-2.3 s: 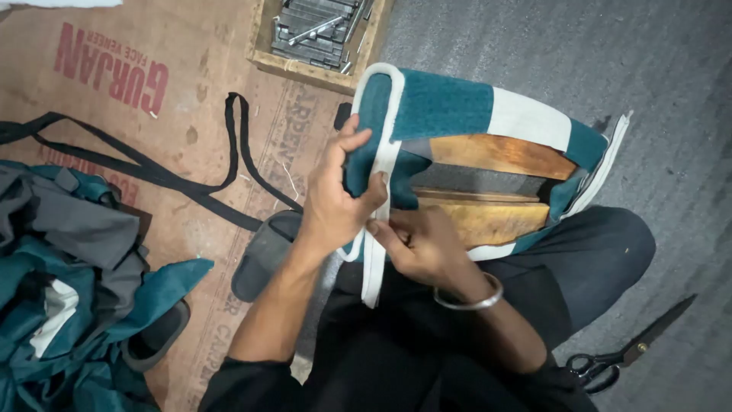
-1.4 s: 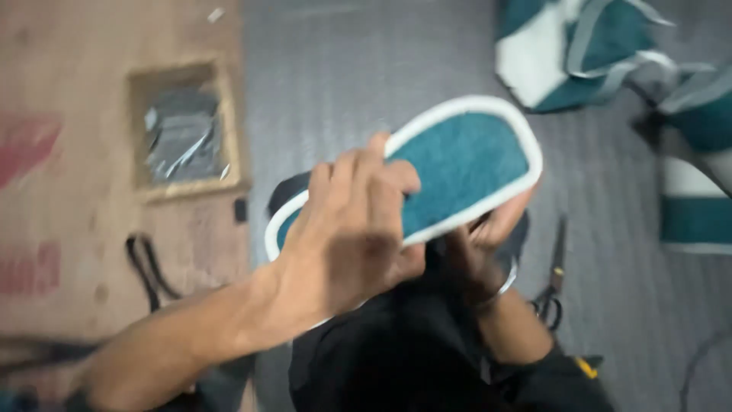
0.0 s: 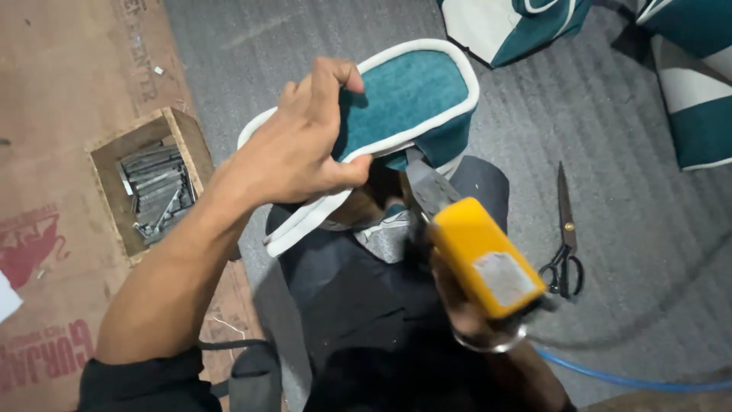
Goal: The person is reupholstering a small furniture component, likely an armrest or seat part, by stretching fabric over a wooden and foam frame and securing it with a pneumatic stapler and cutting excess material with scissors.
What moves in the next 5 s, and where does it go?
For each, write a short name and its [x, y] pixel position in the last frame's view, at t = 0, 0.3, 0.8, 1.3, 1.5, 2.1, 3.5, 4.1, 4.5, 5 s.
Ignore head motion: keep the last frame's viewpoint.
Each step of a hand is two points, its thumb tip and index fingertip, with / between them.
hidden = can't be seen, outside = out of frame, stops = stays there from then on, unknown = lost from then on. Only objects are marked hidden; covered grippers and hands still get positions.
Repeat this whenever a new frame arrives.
teal and white upholstered wooden armrest: [372, 149] [376, 145] [378, 140] [378, 146] [344, 144] [287, 223] [267, 233] [268, 233] [269, 231] [291, 212]
yellow pneumatic stapler: [480, 252] [455, 243] [446, 233] [429, 229] [527, 226] [536, 358] stops
short white piping strip: [300, 227] [305, 230] [307, 226] [304, 223] [274, 205] [314, 298] hidden hidden hidden [260, 303]
left hand: [364, 162]/[351, 86] [371, 163]/[358, 84] [367, 158]/[358, 87] [368, 161]/[362, 87] [313, 140]/[293, 61] [223, 282]/[191, 275] [243, 323]/[250, 331] [245, 326]/[242, 325] [246, 326]/[243, 305] [222, 300]/[211, 299]
right hand: [454, 305]/[459, 291] [427, 264]/[426, 242] [421, 258]/[423, 237] [404, 250]/[407, 240] [511, 267]/[521, 248] [501, 258]/[515, 251] [256, 324]/[268, 331] [261, 325]/[272, 330] [264, 317]/[275, 327] [453, 230]/[454, 221]

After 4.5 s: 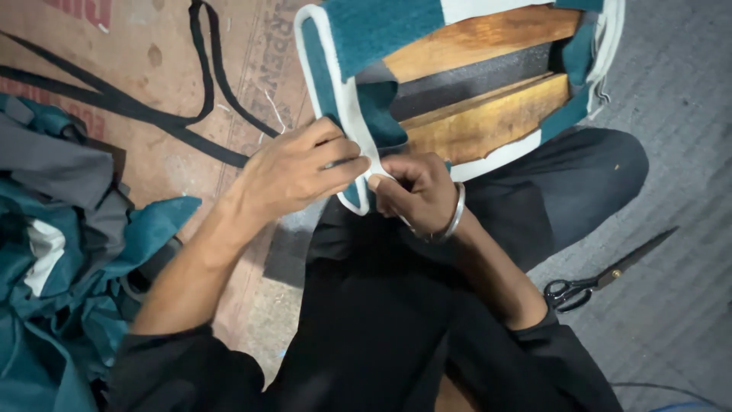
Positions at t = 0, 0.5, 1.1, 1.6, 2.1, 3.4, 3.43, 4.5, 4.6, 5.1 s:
teal and white upholstered wooden armrest: [457, 86] [481, 68] [498, 80] [452, 72] [444, 78] [423, 85] [425, 85] [461, 116] [458, 114] [468, 104]
large black-handled scissors: [609, 276] [609, 276] [633, 275] [460, 172] [444, 152] [633, 282] [625, 284] [606, 294] stops
short white piping strip: hidden [382, 166] [465, 55] [445, 70] [450, 67] outside outside hidden hidden hidden
left hand: [351, 177]/[366, 157] [347, 130]/[331, 113] [376, 110]/[377, 100] [355, 118]/[357, 101] [357, 129]/[359, 110] [341, 149]/[326, 131] [348, 156]/[328, 130] [365, 182]/[349, 150] [363, 180]/[356, 156] [348, 178]/[362, 179]
right hand: [371, 179]/[373, 195] [593, 229]/[603, 221] [595, 286]/[587, 283] [455, 252]/[491, 199] [449, 238]/[473, 176] [600, 284]/[610, 298] [591, 290]/[602, 307] [366, 149]/[394, 157] [375, 147]/[391, 155] [381, 142]/[381, 120]

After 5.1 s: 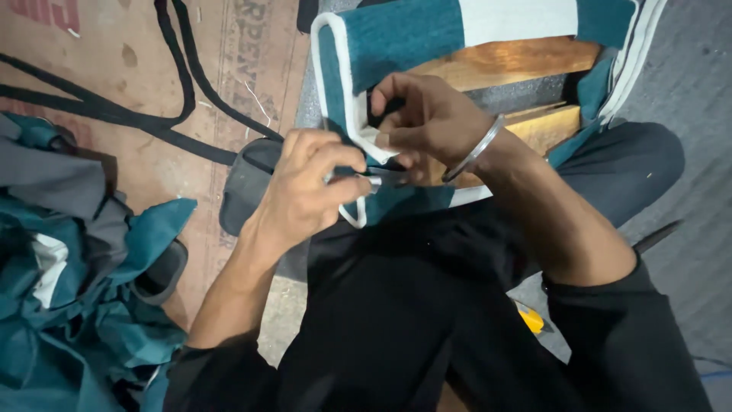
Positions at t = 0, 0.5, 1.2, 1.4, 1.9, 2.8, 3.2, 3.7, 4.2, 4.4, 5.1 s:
teal and white upholstered wooden armrest: [475, 92] [476, 86] [477, 86] [482, 88] [473, 82] [443, 102] [482, 98] [514, 86] [508, 86] [518, 97] [502, 99]
yellow pneumatic stapler: [531, 320] [531, 320] [531, 320] [531, 320] [531, 320] [531, 320] [524, 319] [529, 229] [555, 185] [674, 279] [516, 283]
left hand: [348, 182]/[363, 184] [348, 174]/[358, 177] [354, 194]/[358, 188] [349, 190]/[352, 183] [365, 196]/[359, 178] [359, 187]/[388, 154] [411, 175]/[416, 146] [441, 161]/[453, 126] [446, 127]/[443, 107] [394, 156]/[388, 117] [353, 196]/[369, 184]
right hand: [380, 139]/[378, 114] [383, 144]/[374, 111] [396, 175]/[394, 172] [413, 183]/[407, 175] [396, 178]/[395, 162] [504, 244]/[523, 231] [481, 315]/[497, 322] [512, 314]/[509, 272] [523, 265]/[530, 238] [636, 287]/[645, 284] [469, 163]/[471, 155]

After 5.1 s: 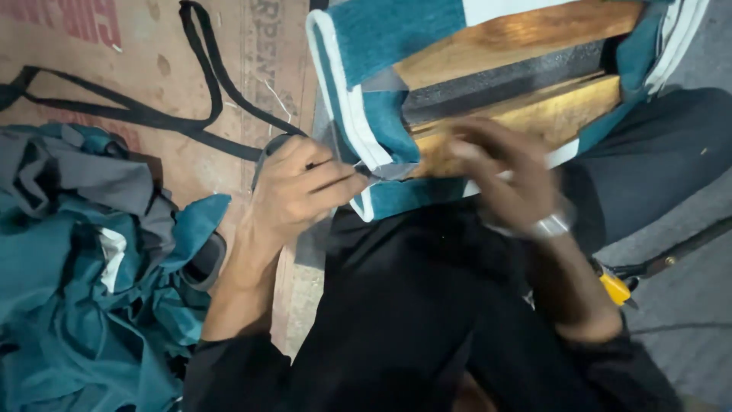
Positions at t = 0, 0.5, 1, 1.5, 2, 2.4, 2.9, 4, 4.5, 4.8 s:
teal and white upholstered wooden armrest: [492, 80] [472, 76] [457, 81] [459, 79] [453, 80] [450, 84] [453, 84] [565, 94] [690, 250] [722, 198]
left hand: [350, 190]/[363, 178] [340, 185]/[348, 185] [343, 182]/[339, 182] [346, 193]/[358, 187] [342, 181]/[347, 179] [341, 149]/[343, 150] [345, 164]/[354, 158] [424, 245]/[351, 114] [540, 331]/[602, 338] [598, 291]/[602, 280]
right hand: [464, 148]/[468, 140] [361, 158]/[384, 171] [365, 174]/[388, 190] [374, 175]/[395, 185] [371, 178]/[380, 175] [367, 170]/[385, 170] [364, 169]/[382, 169] [481, 197]/[517, 152] [567, 273]/[613, 215] [567, 240]/[603, 187]

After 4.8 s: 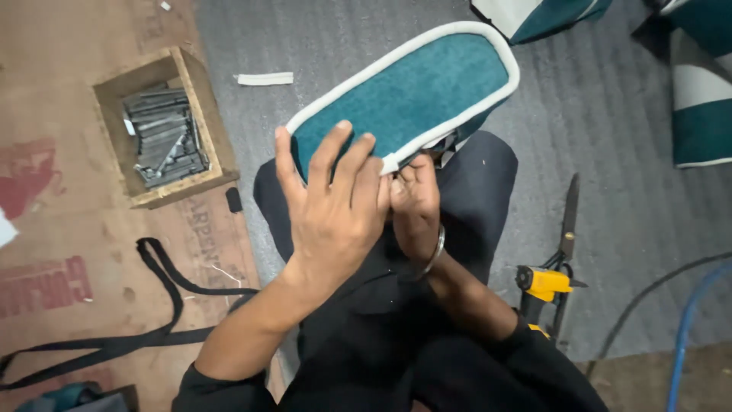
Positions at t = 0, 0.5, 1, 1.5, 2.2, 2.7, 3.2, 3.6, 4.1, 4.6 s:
teal and white upholstered wooden armrest: [406, 114] [406, 124] [416, 112] [352, 178] [342, 183] [336, 182] [336, 186] [345, 185] [344, 186] [339, 186]
left hand: [384, 173]/[374, 163] [395, 176]/[388, 154] [371, 195]/[361, 109] [334, 281]/[287, 266] [295, 250]/[292, 244] [293, 260]/[297, 247] [304, 266]/[306, 253] [300, 271]/[308, 265] [302, 267]/[305, 261] [299, 253]/[297, 251]
right hand: [396, 183]/[399, 152] [383, 185]/[379, 152] [396, 172]/[388, 139] [313, 235]/[305, 227] [316, 271]/[316, 267] [317, 250]/[320, 235] [314, 246]/[313, 224] [322, 255]/[315, 229] [318, 257]/[313, 230] [319, 256]/[320, 235]

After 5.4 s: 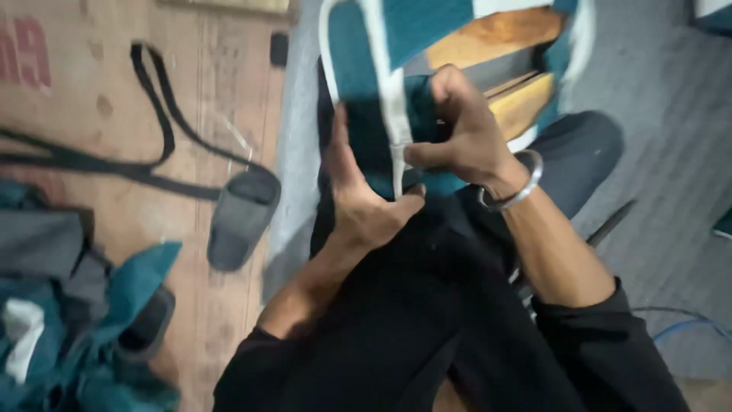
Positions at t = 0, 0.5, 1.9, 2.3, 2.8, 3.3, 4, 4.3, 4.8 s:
teal and white upholstered wooden armrest: [452, 80] [620, 87] [643, 23] [661, 49] [681, 44] [707, 42] [710, 15] [692, 2] [718, 18]
yellow pneumatic stapler: [551, 283] [551, 283] [551, 283] [551, 283] [537, 265] [566, 223] [562, 198] [546, 177] [517, 184]
left hand: [418, 188]/[338, 107] [515, 148]/[641, 63] [578, 109]/[583, 81] [572, 73]/[584, 47] [621, 35]/[634, 6] [619, 64]/[626, 37] [595, 63]/[603, 37] [579, 47]/[608, 4] [585, 61]/[626, 18]
right hand: [409, 159]/[437, 108] [537, 150]/[582, 108] [561, 96]/[603, 104] [592, 227]/[626, 238] [507, 278]/[528, 287] [489, 255]/[498, 244] [516, 210]/[531, 194] [505, 208]/[521, 192] [483, 193]/[502, 178]

